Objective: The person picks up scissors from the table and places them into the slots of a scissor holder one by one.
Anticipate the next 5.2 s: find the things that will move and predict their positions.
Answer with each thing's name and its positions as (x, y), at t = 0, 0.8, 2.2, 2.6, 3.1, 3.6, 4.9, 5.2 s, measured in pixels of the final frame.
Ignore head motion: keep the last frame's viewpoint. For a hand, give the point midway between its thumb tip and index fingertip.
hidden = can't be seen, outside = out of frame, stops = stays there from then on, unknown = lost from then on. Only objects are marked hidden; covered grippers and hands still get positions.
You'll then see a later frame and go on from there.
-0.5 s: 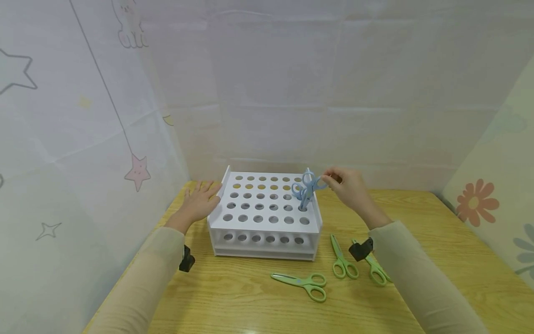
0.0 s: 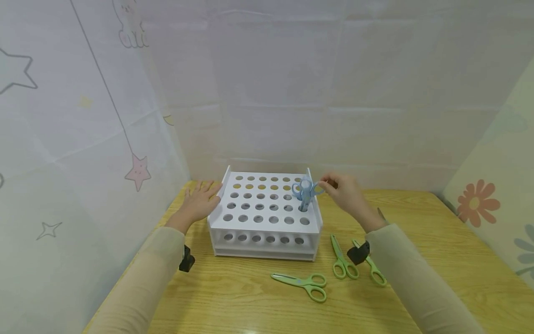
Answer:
right hand: (325, 185) (320, 195) (316, 201) (315, 202) (314, 202) (316, 200) (341, 192) (349, 191)

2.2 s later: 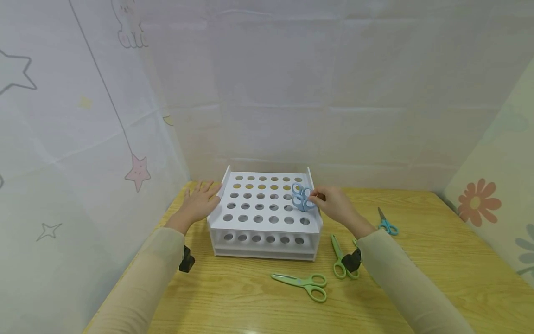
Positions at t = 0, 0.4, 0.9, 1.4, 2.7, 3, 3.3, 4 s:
right hand: (316, 201) (316, 202) (315, 202) (316, 200) (342, 191) (350, 191) (357, 191) (370, 195)

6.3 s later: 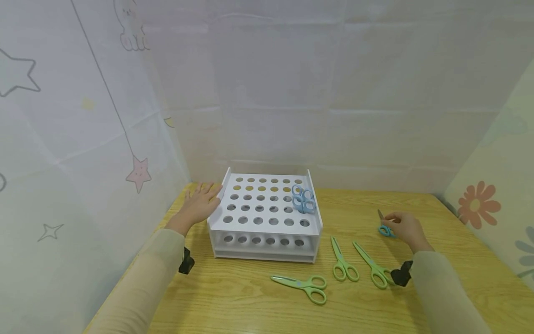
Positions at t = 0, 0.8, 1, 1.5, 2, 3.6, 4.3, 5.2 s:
teal-handled scissors: (385, 225) (384, 224) (384, 224) (384, 225) (381, 226) (374, 197) (364, 181) (349, 169)
right hand: (389, 222) (390, 230) (390, 233) (391, 238) (392, 242) (386, 199) (378, 184) (366, 172)

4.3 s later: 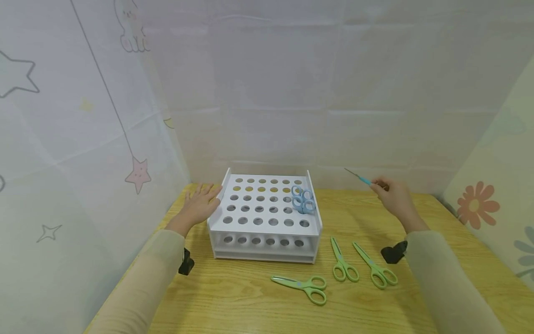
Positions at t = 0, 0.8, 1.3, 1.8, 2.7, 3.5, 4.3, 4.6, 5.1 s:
teal-handled scissors: (365, 181) (349, 169) (341, 169) (335, 175) (328, 189) (322, 199) (316, 206) (314, 208) (311, 210)
right hand: (378, 184) (366, 172) (360, 171) (353, 172) (344, 178) (333, 186) (324, 194) (320, 195) (314, 199)

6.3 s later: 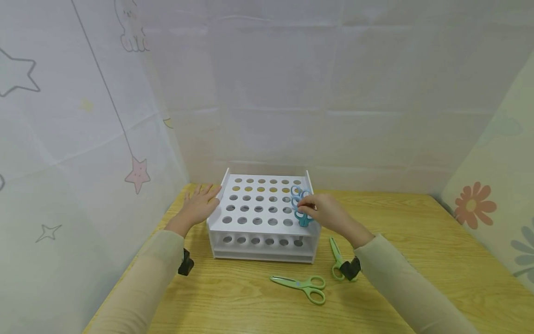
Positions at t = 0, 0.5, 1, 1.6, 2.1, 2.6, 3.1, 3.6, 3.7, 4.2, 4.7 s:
right hand: (304, 212) (305, 210) (304, 215) (304, 214) (313, 207) (327, 208) (336, 216) (345, 224) (347, 225) (353, 233) (355, 242)

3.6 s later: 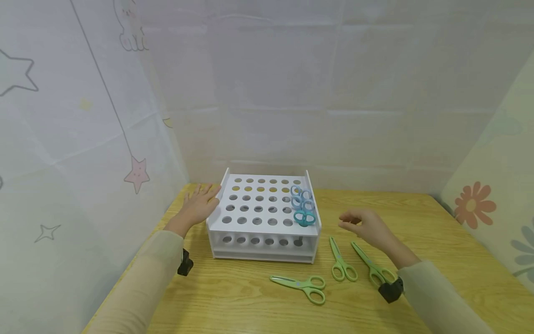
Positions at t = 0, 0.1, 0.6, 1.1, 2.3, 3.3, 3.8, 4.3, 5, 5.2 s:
green scissors: (340, 262) (340, 262) (340, 262) (340, 262) (340, 262) (339, 262) (339, 261) (338, 261) (340, 243) (342, 235)
right hand: (345, 224) (347, 225) (353, 233) (355, 242) (353, 265) (355, 279) (356, 282) (357, 281) (358, 259) (359, 251)

